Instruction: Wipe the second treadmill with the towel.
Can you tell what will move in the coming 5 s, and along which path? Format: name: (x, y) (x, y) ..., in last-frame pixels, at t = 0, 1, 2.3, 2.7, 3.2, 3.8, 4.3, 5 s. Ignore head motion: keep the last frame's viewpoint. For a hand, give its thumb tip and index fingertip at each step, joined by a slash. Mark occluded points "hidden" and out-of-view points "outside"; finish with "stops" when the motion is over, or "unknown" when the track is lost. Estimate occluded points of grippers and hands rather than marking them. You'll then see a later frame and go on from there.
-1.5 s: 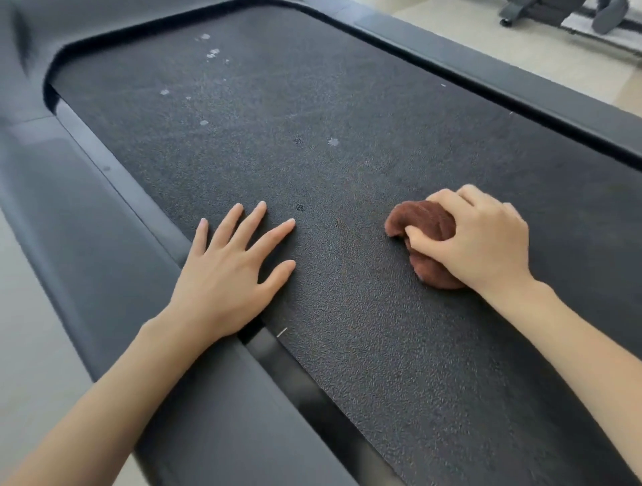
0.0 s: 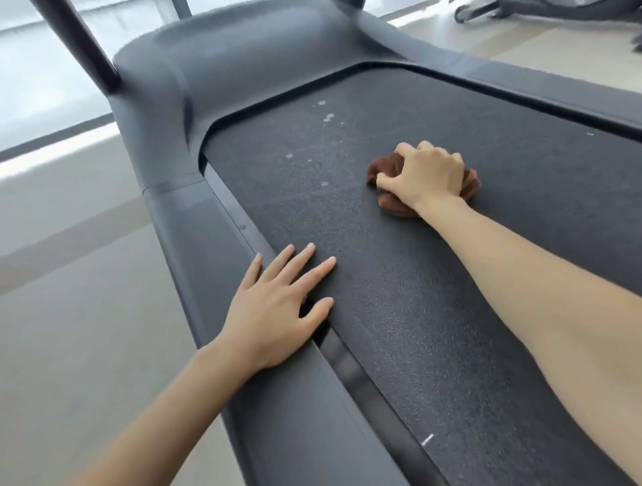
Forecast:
brown towel: (401, 181) (345, 323) (308, 256) (274, 170) (260, 215) (265, 136) (231, 163) (248, 149)
left hand: (327, 297)/(337, 249) (250, 220)/(263, 196) (247, 218)/(249, 188) (229, 178)/(233, 153) (219, 171)/(226, 150) (208, 159)/(213, 140) (204, 161)/(201, 145) (207, 164)/(206, 151)
right hand: (379, 172)/(398, 154) (323, 312)/(346, 297) (289, 252)/(301, 237) (252, 163)/(267, 149) (243, 212)/(263, 203) (247, 130)/(263, 120) (215, 160)/(231, 151) (230, 147)/(248, 138)

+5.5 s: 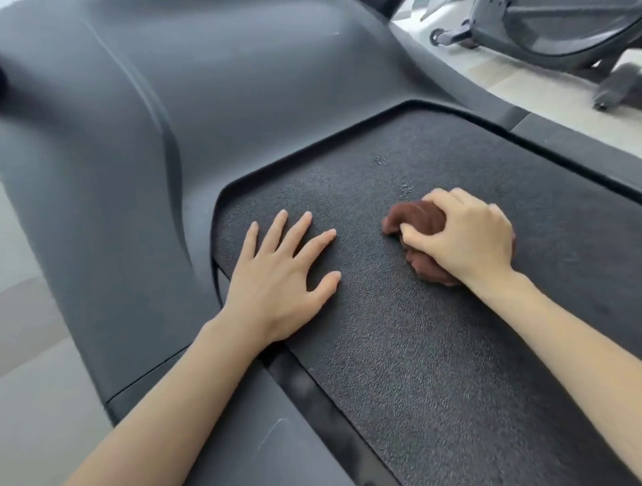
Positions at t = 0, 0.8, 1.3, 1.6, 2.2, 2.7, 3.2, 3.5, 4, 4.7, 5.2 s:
brown towel: (426, 233) (416, 294) (368, 142) (347, 171) (286, 226) (275, 327) outside outside outside outside outside
left hand: (340, 271)/(336, 222) (339, 273)/(334, 222) (333, 277)/(326, 240) (336, 274)/(331, 223) (227, 315)/(211, 259) (219, 333)/(207, 262) (238, 374)/(210, 288) outside/(402, 434) outside outside unknown
right hand: (403, 225)/(420, 210) (397, 288)/(404, 262) (353, 132)/(369, 121) (331, 162)/(347, 150) (259, 219)/(279, 203) (249, 322)/(272, 295) outside outside outside outside unknown

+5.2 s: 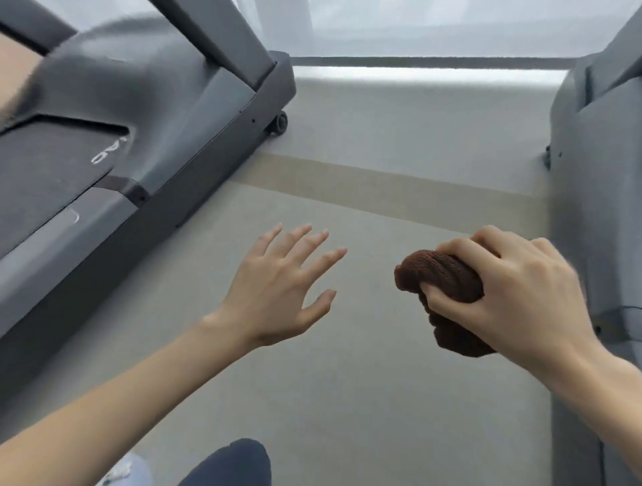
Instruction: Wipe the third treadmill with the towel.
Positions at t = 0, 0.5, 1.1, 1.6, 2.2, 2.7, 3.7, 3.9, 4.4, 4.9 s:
brown towel: (451, 291) (186, 219) (29, 199) outside outside outside outside outside outside outside
left hand: (327, 288)/(332, 252) (113, 249)/(119, 223) outside outside outside outside outside outside outside outside
right hand: (430, 278)/(443, 264) (159, 216)/(184, 202) outside/(33, 187) outside outside outside outside outside outside outside

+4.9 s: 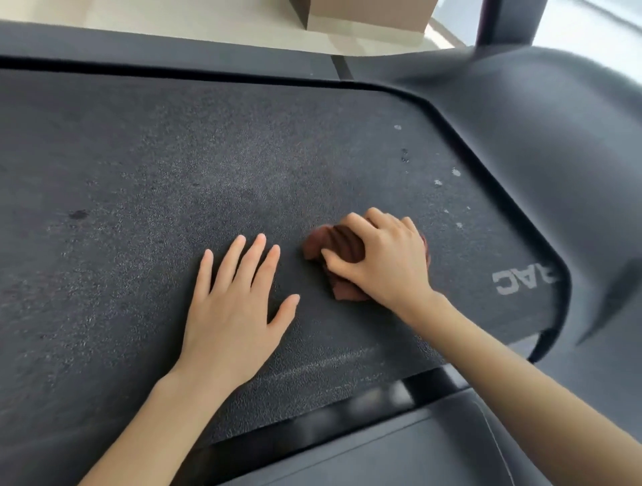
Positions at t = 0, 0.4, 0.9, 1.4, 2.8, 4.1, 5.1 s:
brown towel: (346, 256) (399, 314) (368, 178) (446, 340) (469, 249) (375, 270) (231, 393)
left hand: (292, 296)/(269, 255) (342, 298)/(317, 256) (345, 297)/(323, 257) (345, 297)/(322, 256) (346, 299)/(322, 258) (304, 303)/(285, 266) (80, 399)/(47, 340)
right hand: (327, 249)/(349, 237) (373, 301)/(392, 288) (351, 168)/(371, 158) (425, 329)/(436, 311) (452, 238)/(464, 231) (352, 260)/(371, 249) (192, 409)/(211, 369)

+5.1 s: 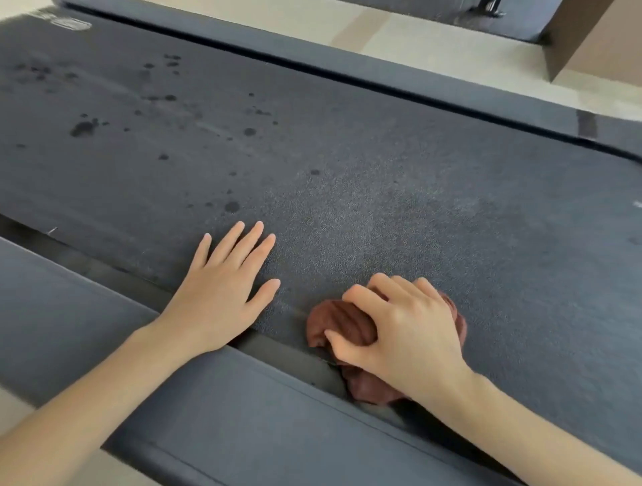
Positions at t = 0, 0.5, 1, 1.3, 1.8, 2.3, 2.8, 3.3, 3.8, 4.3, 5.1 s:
brown towel: (359, 341) (338, 164) (188, 277) (208, 223) (225, 165) (174, 250) (168, 145) (133, 258) (107, 188) (119, 264) (150, 130)
left hand: (277, 280)/(271, 238) (230, 280)/(243, 247) (96, 234)/(136, 199) (117, 242)/(139, 215) (114, 240)/(139, 212) (115, 242)/(137, 211) (50, 199)/(60, 172) (32, 196)/(56, 165) (50, 199)/(58, 166) (38, 200)/(52, 166) (25, 197)/(57, 172)
right hand: (331, 331)/(353, 315) (319, 148)/(344, 141) (166, 267)/(199, 264) (184, 209)/(218, 207) (203, 155)/(233, 150) (154, 237)/(183, 229) (143, 132)/(171, 122) (112, 251)/(142, 241) (76, 174)/(112, 169) (95, 261)/(124, 249) (125, 112)/(146, 99)

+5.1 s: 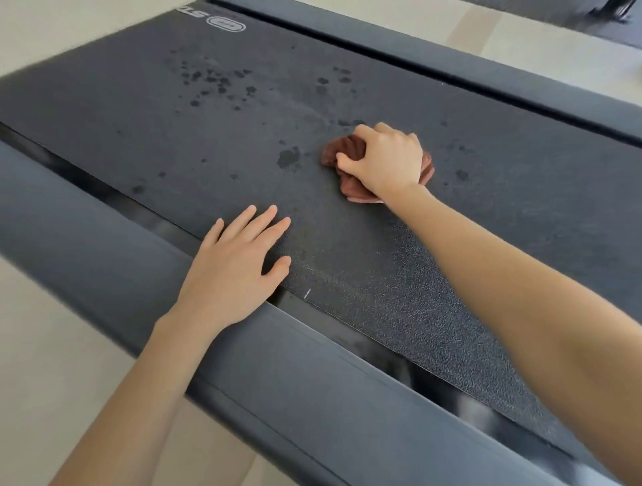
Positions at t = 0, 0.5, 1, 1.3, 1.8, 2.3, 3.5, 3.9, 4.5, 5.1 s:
brown towel: (356, 165) (397, 330) (285, 158) (278, 146) (240, 237) (251, 143) (170, 98) (159, 205) (130, 126) (140, 184)
left hand: (287, 255)/(287, 215) (281, 248)/(263, 210) (217, 242)/(224, 213) (205, 239)/(218, 214) (142, 187)/(147, 151) (135, 182)/(146, 149) (85, 173)/(109, 158) (22, 163)/(51, 152) (22, 163)/(51, 151) (28, 165)/(52, 151)
right hand: (340, 147)/(355, 131) (372, 327)/(385, 315) (264, 141)/(282, 126) (258, 134)/(279, 126) (218, 224)/(249, 225) (230, 123)/(255, 120) (145, 81)/(169, 70) (140, 204)/(164, 197) (103, 113)/(128, 105) (118, 179)/(142, 173)

